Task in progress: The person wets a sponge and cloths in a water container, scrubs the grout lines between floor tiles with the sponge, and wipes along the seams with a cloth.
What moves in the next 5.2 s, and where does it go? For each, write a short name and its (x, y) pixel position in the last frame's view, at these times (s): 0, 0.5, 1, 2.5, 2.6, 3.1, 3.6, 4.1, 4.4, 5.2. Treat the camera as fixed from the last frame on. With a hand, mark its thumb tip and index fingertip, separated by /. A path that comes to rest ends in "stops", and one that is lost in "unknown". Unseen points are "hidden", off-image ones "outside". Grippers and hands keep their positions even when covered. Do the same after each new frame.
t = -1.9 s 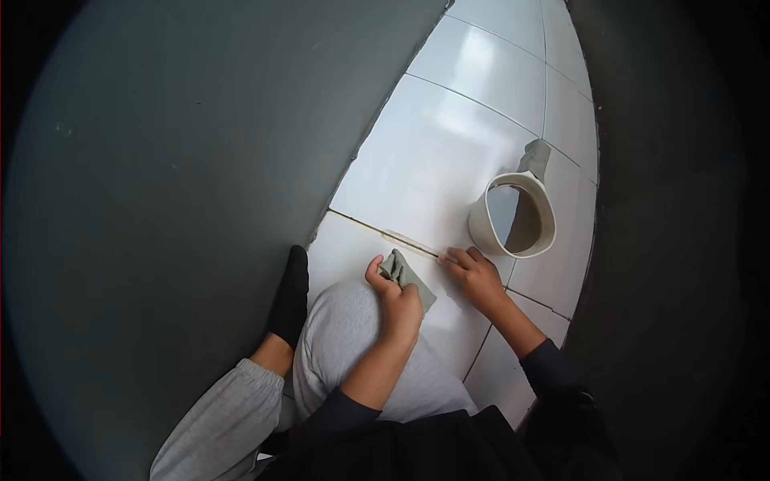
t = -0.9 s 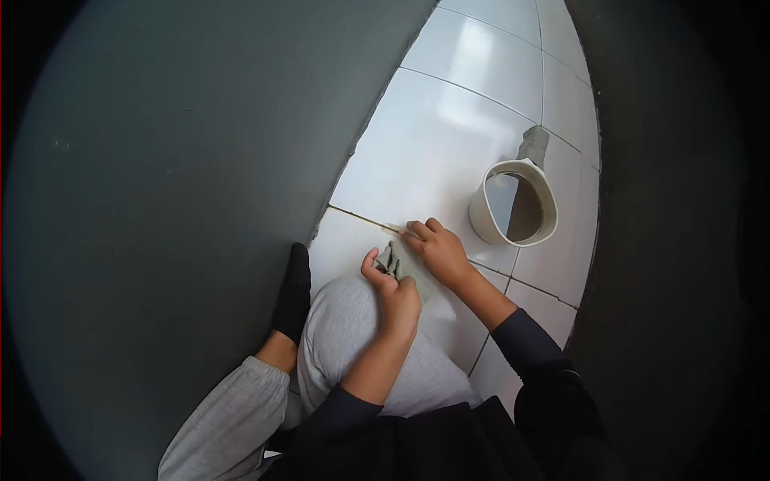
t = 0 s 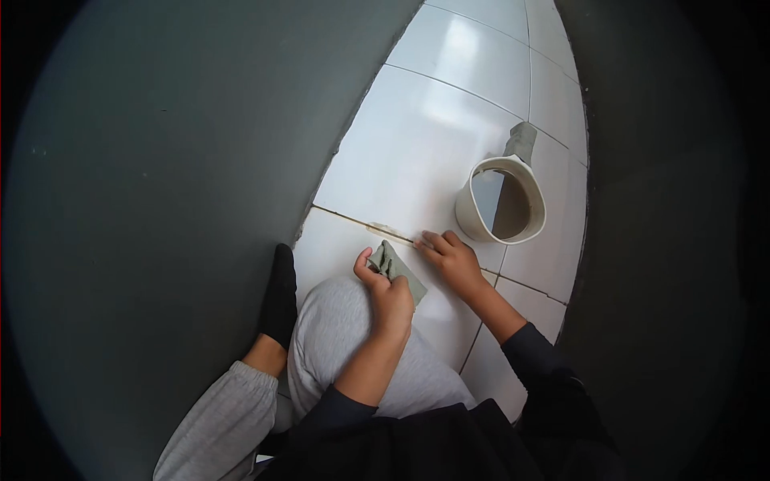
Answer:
small pale sponge: (417, 240) (442, 249) (444, 252) (422, 229) (425, 235) (416, 231) (361, 221) (364, 223) (395, 237) (396, 232)
gray-green cloth: (397, 269) (397, 269) (400, 273) (375, 242) (366, 250) (417, 292) (408, 283) (402, 276) stops
left hand: (401, 281)/(372, 250) (398, 280)/(369, 248) (400, 281)/(370, 247) (370, 257)/(365, 230) (362, 262)/(358, 237) (401, 300)/(403, 293) (394, 292)/(394, 284) (391, 289)/(388, 278) stops
right hand: (434, 258)/(419, 242) (455, 265)/(441, 250) (459, 267)/(447, 253) (428, 236)/(428, 212) (432, 241)/(431, 216) (416, 240)/(419, 222) (369, 228)/(363, 212) (373, 230)/(363, 214) (403, 246)/(398, 229) (398, 242)/(396, 228)

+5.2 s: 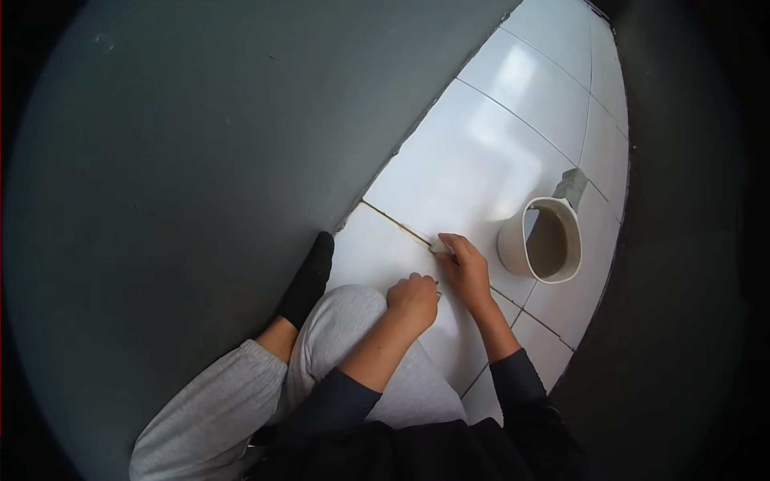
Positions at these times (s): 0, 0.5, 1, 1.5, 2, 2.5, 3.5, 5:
small pale sponge: (440, 247) (402, 220) (407, 224) (409, 227) (414, 227) (405, 224) (415, 231) (403, 226)
gray-green cloth: (438, 289) (436, 289) (430, 278) (424, 274) (346, 267) (347, 268) (359, 264) (352, 264)
left hand: (423, 300)/(422, 291) (421, 298)/(421, 287) (419, 288)/(414, 276) (431, 264)/(421, 258) (324, 265)/(334, 235) (331, 258)/(340, 231) (349, 252)/(355, 236) (337, 250)/(347, 230)
right hand: (440, 257)/(442, 243) (405, 228)/(406, 215) (413, 230)/(412, 217) (414, 235)/(415, 221) (415, 236)/(416, 220) (410, 232)/(408, 217) (421, 238)/(417, 226) (409, 231)/(405, 220)

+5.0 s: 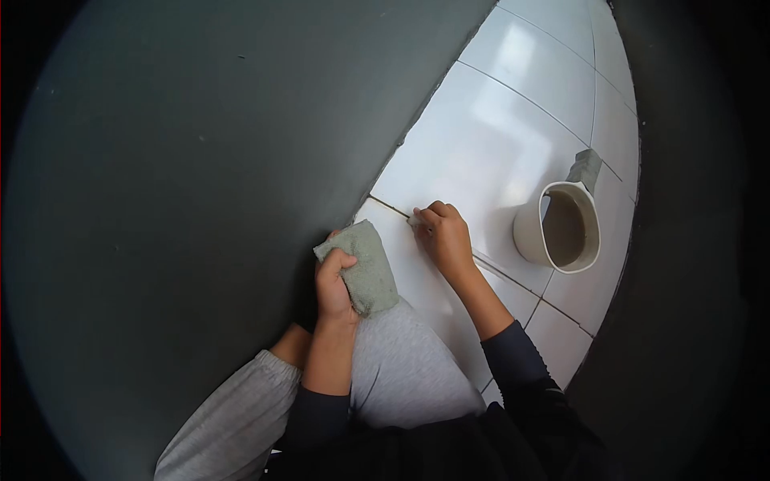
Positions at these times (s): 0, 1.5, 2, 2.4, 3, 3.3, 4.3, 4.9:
small pale sponge: (414, 220) (401, 213) (408, 217) (379, 201) (388, 207) (380, 203) (398, 212) (379, 204)
right hand: (421, 225)/(415, 214) (409, 219)/(402, 207) (417, 224)/(411, 211) (386, 203)/(383, 193) (396, 210)/(393, 199) (388, 203)/(385, 195) (405, 216)/(401, 204) (390, 205)/(385, 194)

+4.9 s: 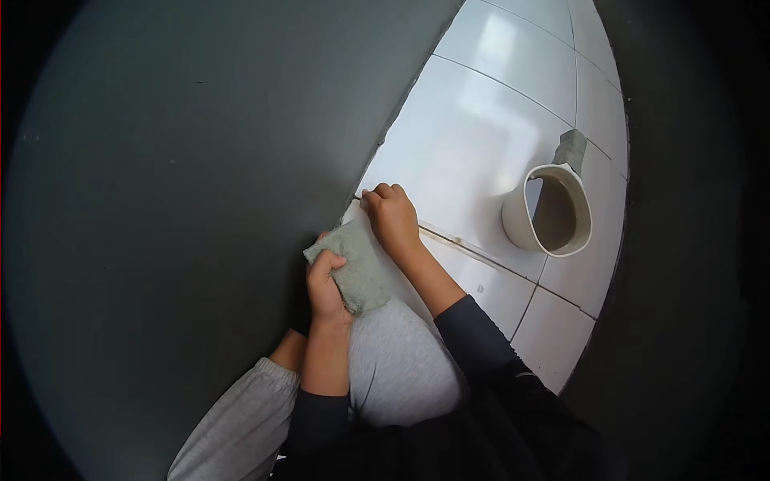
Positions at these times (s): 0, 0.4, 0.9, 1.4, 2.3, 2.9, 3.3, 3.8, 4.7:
small pale sponge: (363, 204) (443, 238) (418, 225) (364, 206) (371, 206) (428, 230) (403, 219) (443, 237) (517, 273)
left hand: (338, 258)/(344, 236) (339, 256)/(343, 236) (337, 257)/(340, 239) (340, 257)/(343, 238) (339, 257)/(343, 234) (335, 258)/(337, 236) (331, 258)/(329, 250) (343, 257)/(343, 244) (354, 256)/(352, 242)
right hand: (374, 204)/(368, 195) (444, 244)/(443, 229) (427, 235)/(422, 219) (372, 207)/(369, 198) (380, 209)/(373, 198) (436, 238)/(433, 225) (410, 225)/(405, 214) (450, 247)/(447, 235) (522, 285)/(522, 273)

